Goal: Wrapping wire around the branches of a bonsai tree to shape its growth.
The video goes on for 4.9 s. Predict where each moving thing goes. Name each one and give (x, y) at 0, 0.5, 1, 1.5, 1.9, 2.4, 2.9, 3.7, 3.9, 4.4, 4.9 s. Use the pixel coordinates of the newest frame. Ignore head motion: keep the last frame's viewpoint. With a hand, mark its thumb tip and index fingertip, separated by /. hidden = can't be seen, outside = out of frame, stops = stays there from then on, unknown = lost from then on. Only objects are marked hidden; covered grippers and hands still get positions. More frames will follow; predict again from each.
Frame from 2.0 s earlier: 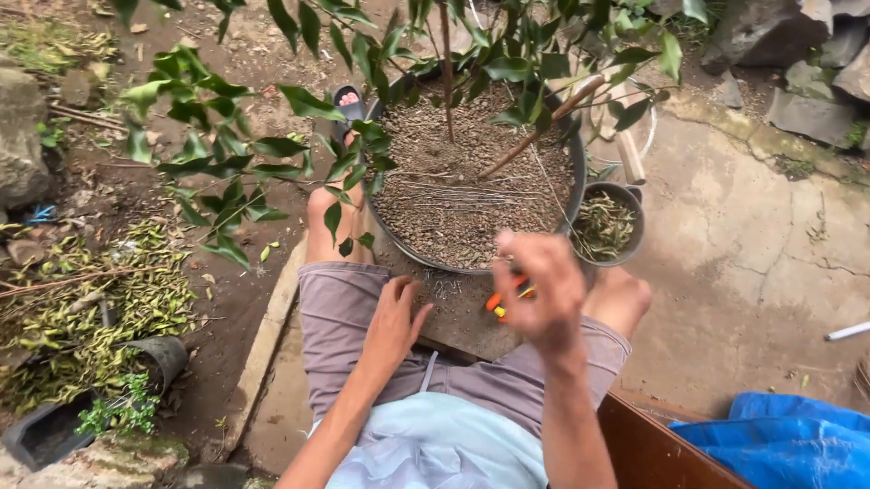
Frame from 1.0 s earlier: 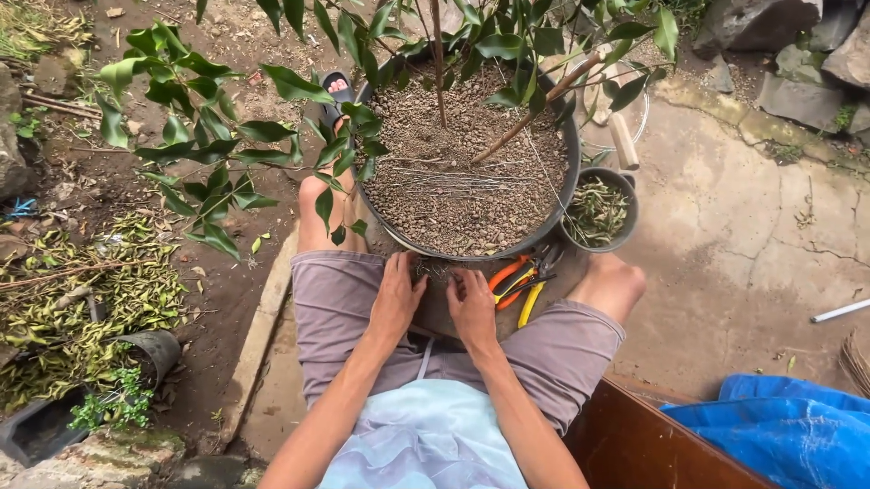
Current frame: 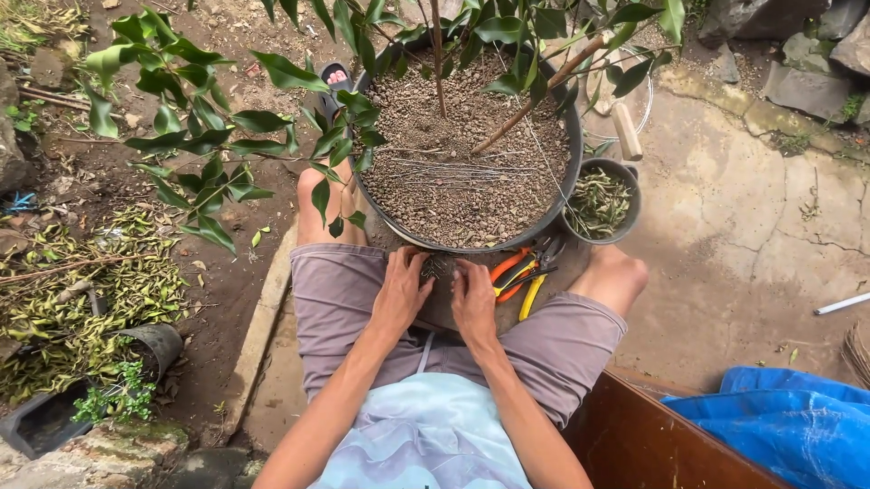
short piece of thin silver wire: hidden hidden (456, 271) (465, 279) (479, 278) (488, 221) (482, 162) (472, 165) (473, 163) (481, 161) (480, 174)
left hand: (431, 283)/(427, 259) (431, 282)/(429, 258) (436, 273)/(438, 262) (444, 266)/(440, 263) (449, 267)/(442, 262) (487, 247)/(483, 227) (473, 168)/(476, 161) (467, 172)/(463, 154) (469, 176)/(469, 159) (469, 167)/(478, 153) (470, 177)/(484, 166)
right hand: (459, 274)/(458, 263) (441, 265)/(442, 261) (459, 269)/(463, 260) (475, 280)/(473, 263) (488, 282)/(490, 264) (505, 223)/(516, 200) (499, 161)/(500, 145) (479, 171)/(482, 167) (485, 166)/(487, 165) (489, 166)/(486, 158) (479, 171)/(474, 161)

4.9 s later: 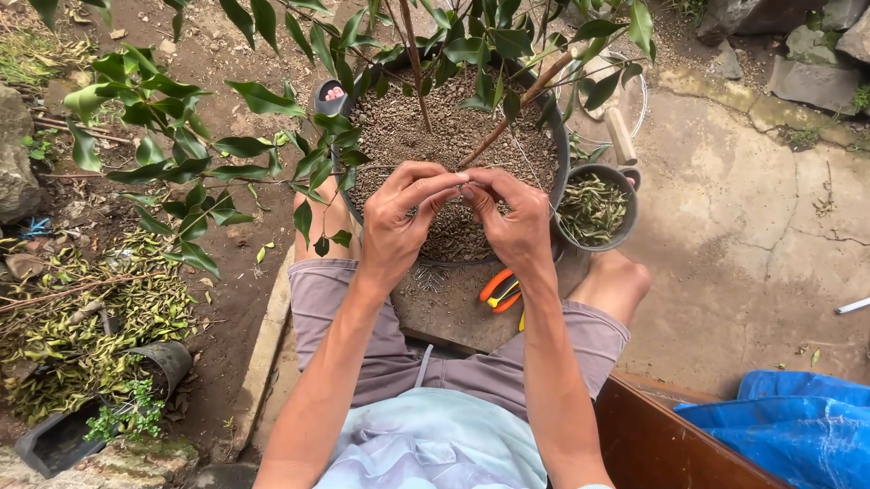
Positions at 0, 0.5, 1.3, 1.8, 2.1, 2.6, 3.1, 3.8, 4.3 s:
short piece of thin silver wire: (461, 187) (461, 193) (457, 202) (456, 204) (456, 199) (452, 194) (448, 191) stops
left hand: (451, 191)/(462, 181) (452, 193)/(460, 183) (454, 191)/(459, 183) (457, 198)/(457, 188) (451, 195)/(454, 193) (443, 186)/(447, 184) (431, 179)/(440, 186) (434, 173)/(441, 177) (432, 175)/(444, 188)
right hand: (461, 185)/(456, 175) (462, 185)/(454, 181) (463, 188)/(451, 186) (463, 192)/(453, 189) (462, 191)/(451, 192) (451, 196)/(447, 184) (458, 193)/(449, 195) stops

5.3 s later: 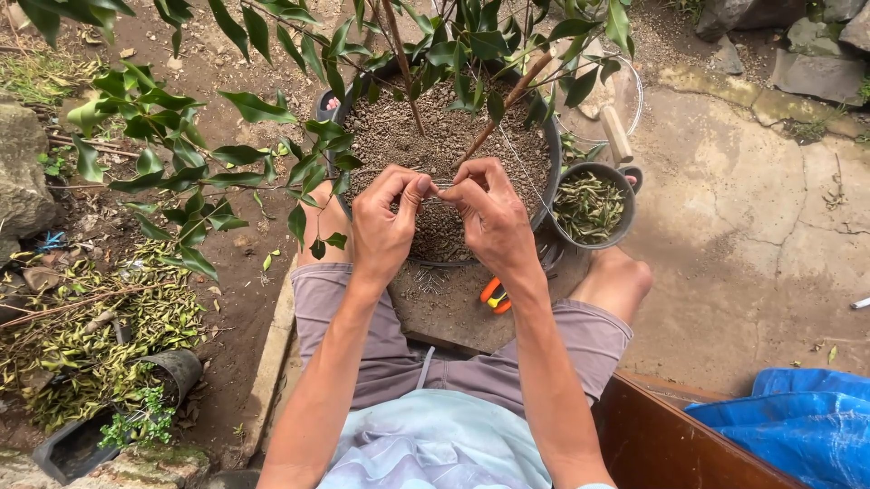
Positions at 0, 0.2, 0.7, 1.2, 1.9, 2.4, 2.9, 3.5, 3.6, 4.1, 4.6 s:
left hand: (425, 176)/(436, 195) (422, 176)/(434, 191) (431, 185)/(434, 174) (432, 185)/(432, 179) (430, 182)/(441, 188) (430, 182)/(437, 185) (434, 186)/(437, 178) (429, 183)/(423, 177) (430, 183)/(422, 180) (432, 188)/(435, 182) (426, 187)/(428, 183)
right hand: (451, 194)/(445, 201) (448, 195)/(444, 199) (447, 195)/(445, 199) (448, 196)/(446, 200) (454, 195)/(443, 194) (454, 193)/(445, 174) (452, 194)/(444, 195) (453, 192)/(447, 195) (453, 193)/(448, 197) (460, 180)/(449, 189) (457, 180)/(448, 169)

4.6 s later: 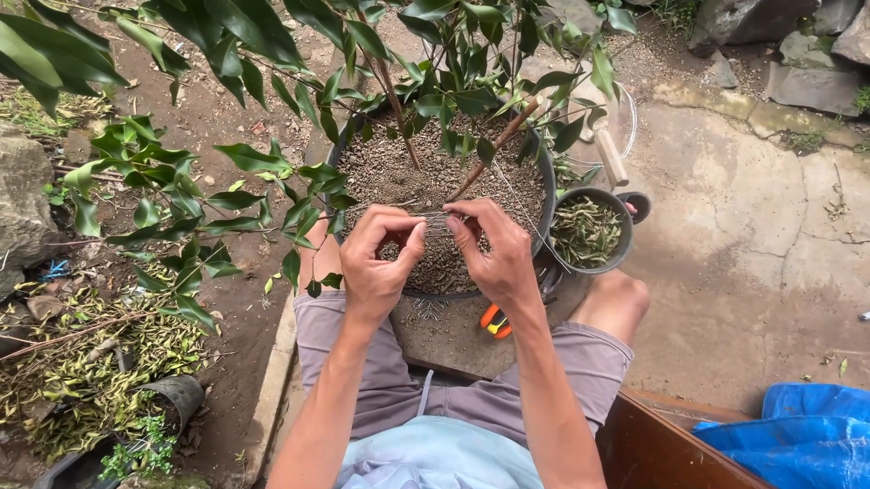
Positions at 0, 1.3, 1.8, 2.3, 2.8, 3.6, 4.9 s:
short piece of thin silver wire: (434, 215) (441, 225) (436, 217) (445, 228) stops
left hand: (420, 225)/(423, 222) (435, 227)/(430, 221) (430, 221)/(425, 219) (436, 232)/(441, 226) (434, 230)/(441, 227) (435, 221)/(437, 220) (437, 229)/(442, 224)
right hand: (451, 218)/(442, 208) (457, 223)/(443, 227) (454, 220)/(438, 217) (450, 224)/(442, 226) (447, 226)/(440, 228) (444, 229)/(435, 225) (449, 225)/(436, 221)

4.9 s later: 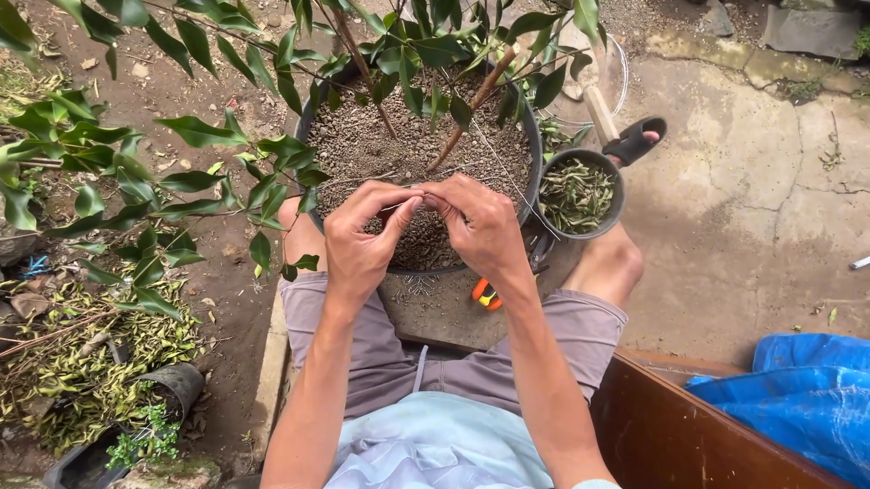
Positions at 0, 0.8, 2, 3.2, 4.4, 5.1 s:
left hand: (415, 201)/(420, 195) (418, 202)/(420, 200) (416, 199)/(416, 197) (416, 201)/(412, 197) (396, 191)/(409, 191) (413, 196)/(405, 189)
right hand: (428, 196)/(414, 192) (430, 201)/(419, 203) (425, 196)/(415, 192) (432, 203)/(417, 211) (428, 197)/(415, 194) (442, 186)/(427, 186)

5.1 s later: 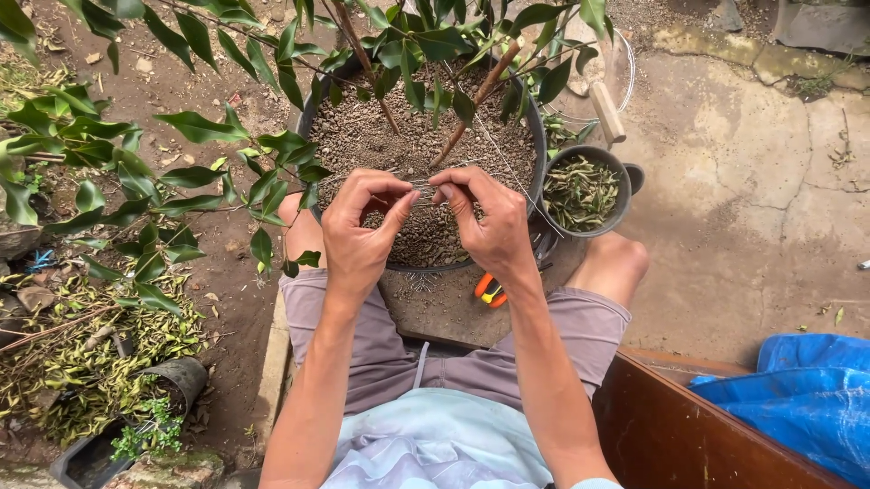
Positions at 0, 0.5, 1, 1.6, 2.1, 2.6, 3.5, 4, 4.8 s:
short piece of thin silver wire: (421, 186) (422, 183) (432, 194) (419, 181) (424, 185) (421, 181) (429, 193) (422, 188) (436, 198)
left hand: (416, 193)/(408, 186) (414, 193)/(408, 190) (423, 205)/(421, 198) (401, 188)/(402, 184) (409, 193)/(407, 189) (404, 189)/(404, 186) (424, 197)/(420, 192) (407, 187)/(410, 188) (427, 202)/(427, 190)
right hand: (444, 183)/(430, 183) (441, 184)/(429, 179) (447, 178)/(437, 171) (441, 184)/(433, 179) (443, 184)/(449, 183) (440, 178)/(436, 178) (441, 188)/(425, 190) (439, 189)/(420, 186) (441, 188)/(429, 153)

